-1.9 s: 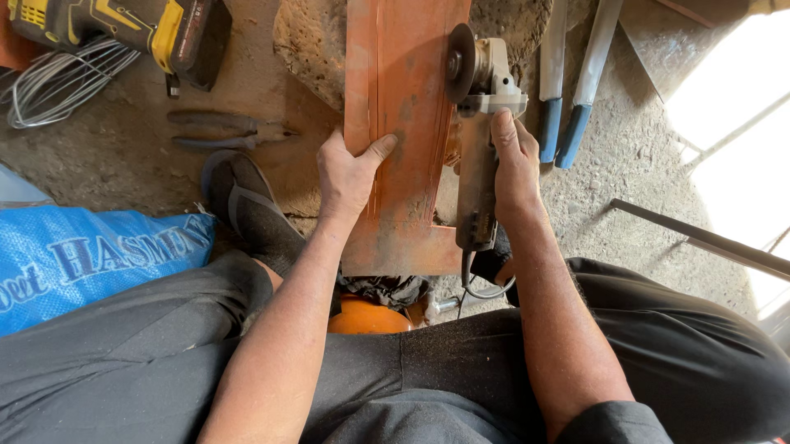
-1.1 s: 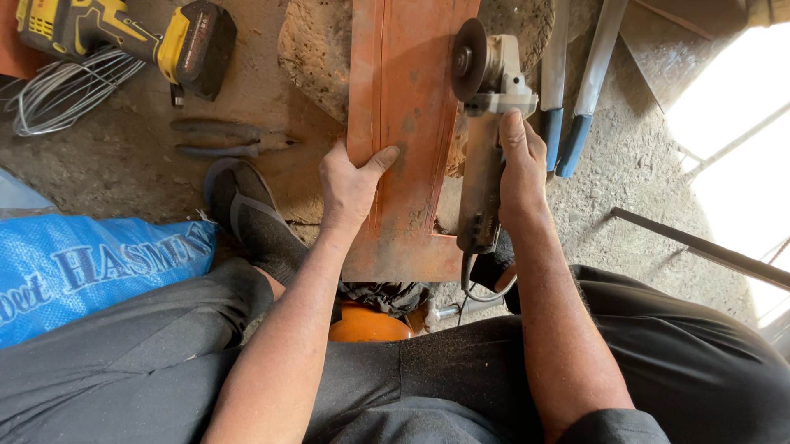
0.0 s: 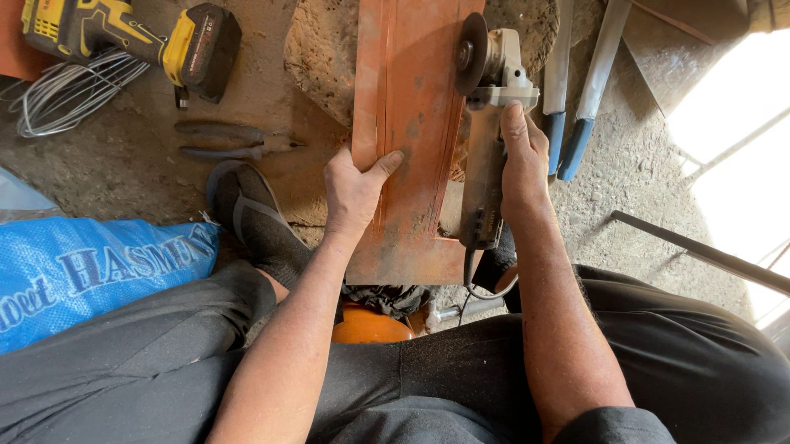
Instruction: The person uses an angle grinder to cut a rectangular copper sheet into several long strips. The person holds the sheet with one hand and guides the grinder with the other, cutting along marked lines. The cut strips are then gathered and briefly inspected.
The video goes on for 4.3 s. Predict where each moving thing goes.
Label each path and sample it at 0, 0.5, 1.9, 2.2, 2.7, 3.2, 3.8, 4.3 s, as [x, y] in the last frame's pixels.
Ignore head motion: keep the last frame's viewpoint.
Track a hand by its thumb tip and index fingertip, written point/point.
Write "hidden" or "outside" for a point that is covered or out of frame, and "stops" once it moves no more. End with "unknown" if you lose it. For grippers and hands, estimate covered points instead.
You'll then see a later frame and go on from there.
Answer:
angle grinder: [489, 131] [493, 112] [491, 173] [490, 171] [488, 167] [488, 163] [493, 148] [494, 139]
right hand: [516, 106]/[494, 101] [527, 82]/[493, 87] [515, 151]/[484, 154] [514, 150]/[483, 152] [511, 144]/[481, 150] [512, 140]/[483, 145] [519, 123]/[490, 125] [524, 116]/[494, 121]

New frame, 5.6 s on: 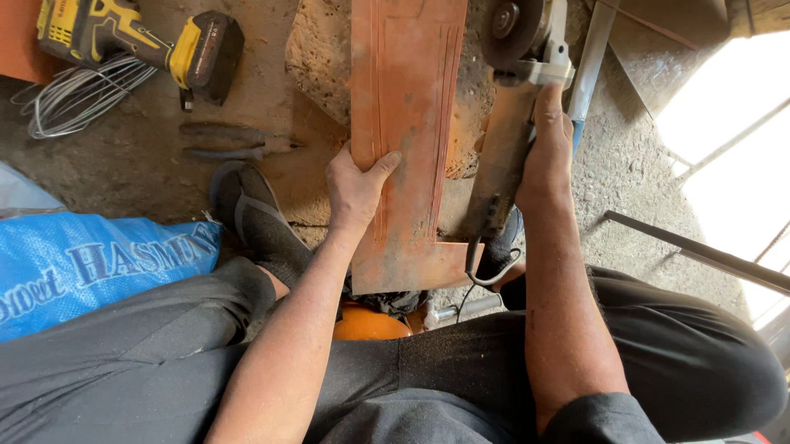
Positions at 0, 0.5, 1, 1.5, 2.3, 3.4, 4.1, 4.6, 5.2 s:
angle grinder: [511, 117] [490, 130] [485, 132] [481, 131] [481, 124] [487, 108] [501, 111] [491, 129] [490, 136]
left hand: [397, 156]/[381, 146] [396, 158]/[380, 152] [399, 158]/[381, 153] [401, 160]/[383, 152] [404, 164]/[385, 156] [405, 169]/[387, 162] [401, 168]/[386, 158] [401, 162]/[382, 156] [399, 161]/[383, 151]
right hand: [560, 89]/[511, 99] [523, 106]/[486, 111] [510, 105]/[489, 101] [506, 104]/[491, 99] [507, 100]/[488, 96] [516, 80]/[491, 80] [540, 88]/[497, 102] [521, 111]/[490, 113] [517, 116]/[488, 124]

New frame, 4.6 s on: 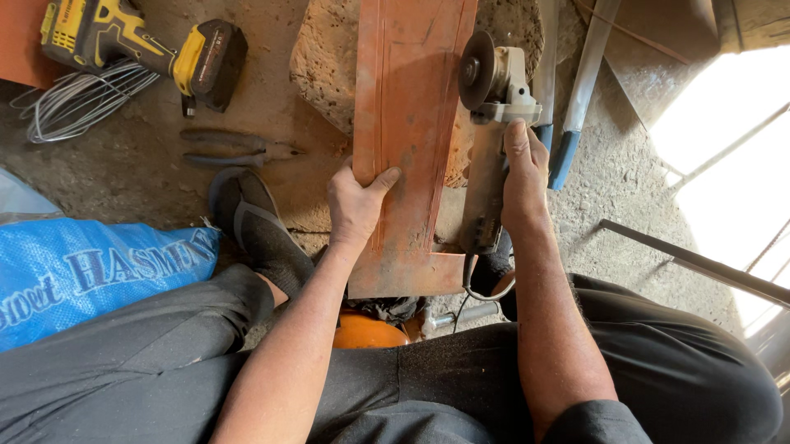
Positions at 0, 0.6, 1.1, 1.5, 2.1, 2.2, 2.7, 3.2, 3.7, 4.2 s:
angle grinder: [491, 141] [489, 146] [488, 142] [490, 132] [488, 132] [489, 131] [492, 122] [494, 118] [496, 114] [498, 111]
right hand: [522, 124]/[490, 124] [517, 128]/[488, 134] [516, 122]/[491, 118] [520, 112]/[494, 109] [518, 111]/[492, 110] [519, 108]/[496, 105] [522, 102]/[493, 105] [524, 96]/[499, 98] [527, 88]/[499, 88] [531, 84]/[510, 88]

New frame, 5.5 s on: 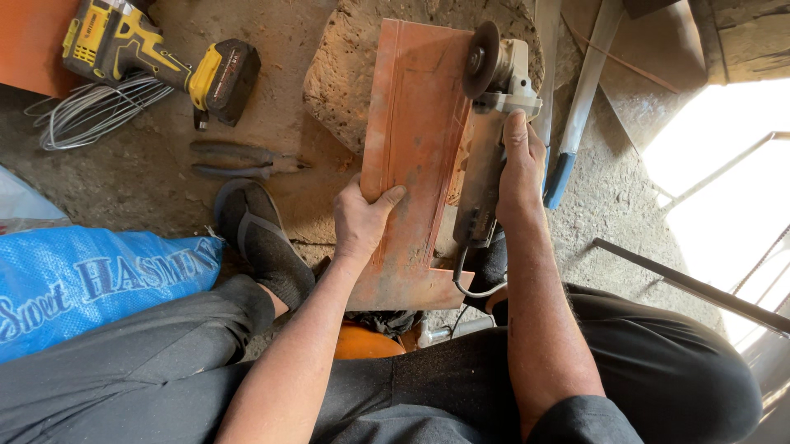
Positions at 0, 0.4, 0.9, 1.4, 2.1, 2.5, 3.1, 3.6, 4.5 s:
angle grinder: [490, 133] [488, 131] [496, 129] [511, 200] [706, 284] [631, 311] [616, 303] [597, 285] [540, 250]
L-shaped copper sheet: [410, 169] [413, 169] [413, 172] [389, 173] [402, 135] [409, 155] [413, 158] [406, 142] [373, 112]
left hand: [405, 188]/[387, 181] [408, 189]/[391, 184] [406, 185]/[389, 178] [364, 176]/[329, 141] [380, 197]/[376, 177] [372, 211]/[370, 187] [374, 191]/[375, 163] [368, 161]/[372, 141] [325, 175]/[301, 165]
right hand: [521, 114]/[492, 119] [518, 111]/[495, 111] [534, 113]/[507, 110] [555, 187]/[512, 183] outside/[709, 248] [720, 330]/[633, 273] [703, 321]/[614, 270] [683, 299]/[597, 247] [611, 256]/[541, 219]

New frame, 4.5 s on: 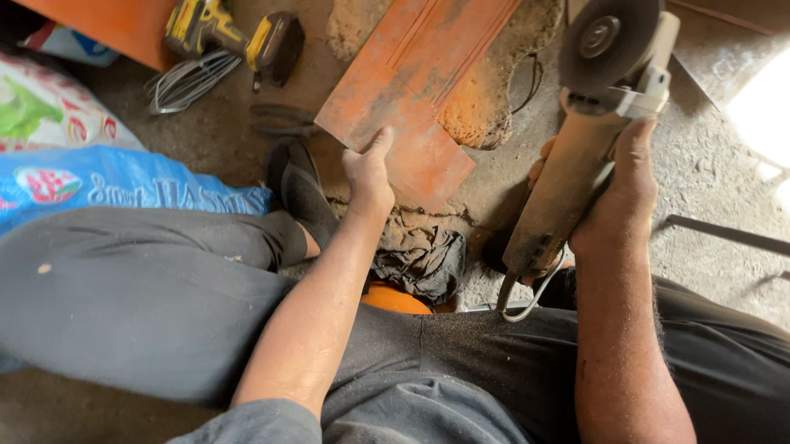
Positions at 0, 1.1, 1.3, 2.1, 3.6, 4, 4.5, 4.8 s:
angle grinder: [581, 142] [513, 128] [511, 127] [510, 128] [511, 130] [509, 135] [508, 136] [503, 138]
L-shaped copper sheet: [426, 68] [453, 67] stops
left hand: [384, 125]/[366, 127] [385, 89]/[367, 74] [386, 89]/[369, 74] [384, 85]/[371, 74] stops
right hand: [657, 124]/[584, 116] [548, 108]/[505, 126] [547, 106]/[503, 128] [546, 108]/[506, 124] [541, 109]/[503, 127] [535, 111]/[500, 127] stops

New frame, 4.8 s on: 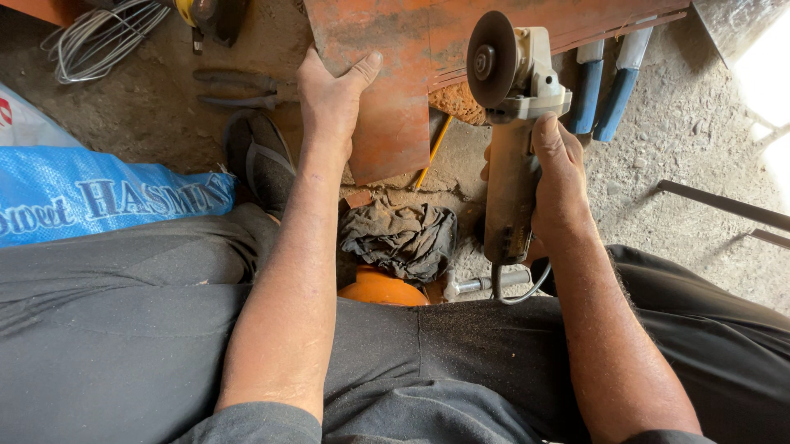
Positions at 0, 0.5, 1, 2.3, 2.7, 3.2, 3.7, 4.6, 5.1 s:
angle grinder: [513, 139] [499, 145] [492, 148] [490, 144] [488, 145] [500, 132] [532, 122] [597, 124] [579, 136]
L-shaped copper sheet: [454, 38] [457, 27] [459, 28] [464, 26] [462, 28] [447, 37] [418, 54] [486, 31] [441, 24]
left hand: [375, 59]/[351, 38] [378, 56]/[353, 37] [379, 57]/[354, 36] [389, 56]/[365, 40] [389, 56]/[365, 38] [388, 59]/[362, 39] [403, 97]/[387, 86] [496, 38]/outside [463, 35]/outside
right hand: [552, 117]/[504, 124] [526, 118]/[491, 130] [515, 120]/[483, 133] [514, 113]/[483, 126] [511, 112]/[482, 127] [533, 105]/[492, 119] [583, 100]/[524, 108] [661, 112]/[589, 102] [628, 125]/[572, 127]

